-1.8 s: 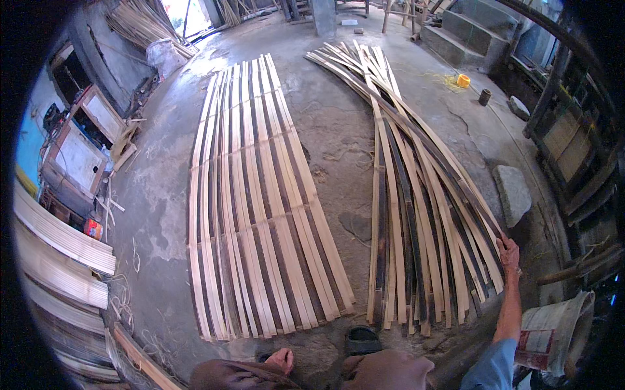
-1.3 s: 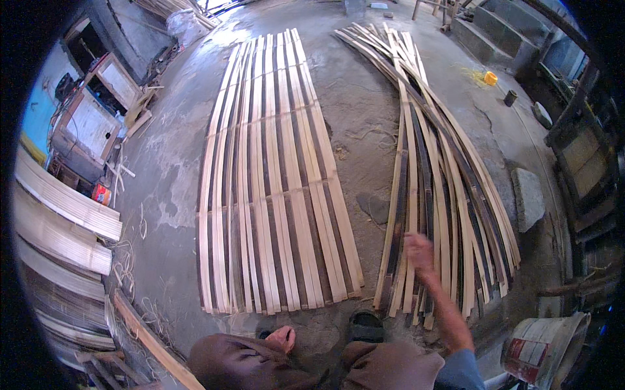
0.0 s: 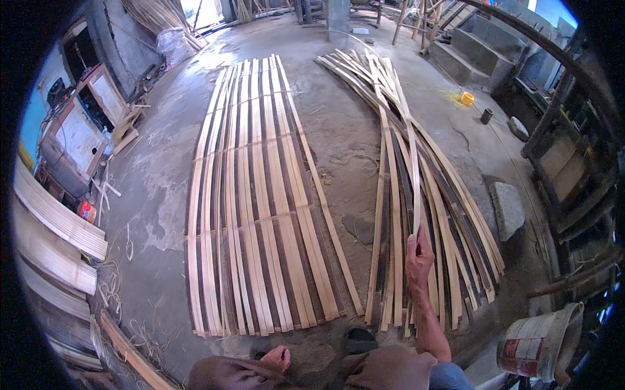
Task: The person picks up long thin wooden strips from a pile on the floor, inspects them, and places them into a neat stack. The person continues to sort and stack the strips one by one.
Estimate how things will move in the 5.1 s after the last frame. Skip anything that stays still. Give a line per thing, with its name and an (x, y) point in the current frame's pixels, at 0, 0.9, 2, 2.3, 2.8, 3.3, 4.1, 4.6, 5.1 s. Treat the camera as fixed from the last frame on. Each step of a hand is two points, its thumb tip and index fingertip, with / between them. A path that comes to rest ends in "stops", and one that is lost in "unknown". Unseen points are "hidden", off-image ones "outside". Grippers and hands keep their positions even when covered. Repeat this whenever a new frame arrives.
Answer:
pale bamboo strip: (413, 156) (418, 177) hidden hidden hidden hidden hidden hidden hidden
pale bamboo strip: (315, 175) (315, 175) (424, 133) (444, 151) (439, 158) hidden hidden hidden hidden
dark brown bamboo strip: (305, 177) (305, 177) (305, 177) (305, 177) (305, 177) (307, 179) (335, 160) (390, 152) (400, 179)
right hand: (412, 237)/(423, 223) (423, 285)/(433, 277) (466, 229)/(471, 220) (491, 230)/(495, 224) (486, 236)/(490, 230) (329, 276)/(335, 265) (370, 251)/(369, 254) (390, 258)/(400, 251) (399, 274)/(410, 262)

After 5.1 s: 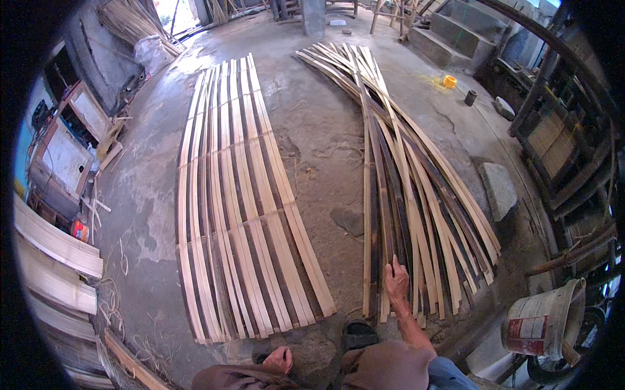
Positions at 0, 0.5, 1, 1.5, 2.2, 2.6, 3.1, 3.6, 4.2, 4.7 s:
pale bamboo strip: (284, 175) (282, 180) (334, 129) (409, 126) (420, 156) (420, 156) hidden hidden hidden hidden
pale bamboo strip: (278, 176) (278, 176) (278, 176) (278, 176) (278, 176) (278, 176) (278, 176) (294, 162) (395, 147) (403, 179)
left hand: (295, 357)/(295, 355) (289, 352)/(286, 350) (287, 355)/(285, 354) (286, 353)/(288, 354) (286, 355)/(285, 352) (285, 355)/(287, 355) (287, 354)/(285, 352) (290, 349)/(288, 346) (309, 306)/(300, 292) (312, 306)/(299, 291)
right hand: (390, 266)/(400, 253) (321, 276)/(325, 263) (380, 234)/(381, 238) (466, 223)/(469, 216) (475, 248)/(479, 242) (480, 240)/(484, 237) (376, 260)/(376, 251) (335, 254)/(344, 240) (409, 265)/(418, 252) (417, 274)/(425, 264)

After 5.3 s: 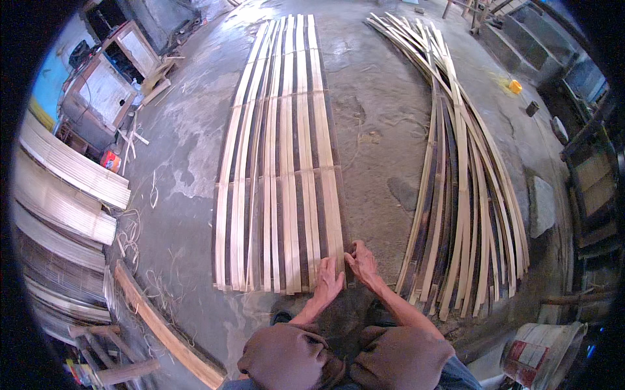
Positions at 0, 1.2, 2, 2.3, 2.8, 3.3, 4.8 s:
dark brown bamboo strip: (336, 146) (503, 147) hidden hidden hidden hidden hidden
pale bamboo strip: (328, 146) (328, 146) (328, 146) (328, 146) (340, 135) (447, 113) hidden
pale bamboo strip: (322, 147) (322, 147) (322, 147) (322, 147) (322, 147) (322, 147) (438, 124)
left hand: (341, 274)/(335, 258) (306, 284)/(306, 279) (307, 286)/(307, 281) (327, 272)/(326, 264) (339, 274)/(333, 261) stops
right hand: (347, 255)/(354, 247) (512, 232)/(517, 225) (499, 228)/(501, 222) (352, 254)/(356, 249) (365, 241)/(364, 242) (444, 224)/(455, 212) (447, 230)/(455, 217)

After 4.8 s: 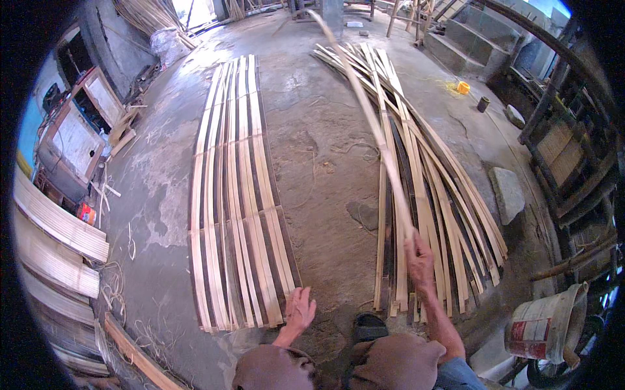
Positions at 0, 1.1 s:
pale bamboo strip: (382, 144) (440, 153)
left hand: (313, 302)/(307, 287) (291, 295)/(285, 276)
right hand: (408, 241)/(414, 227) (476, 239)/(480, 232)

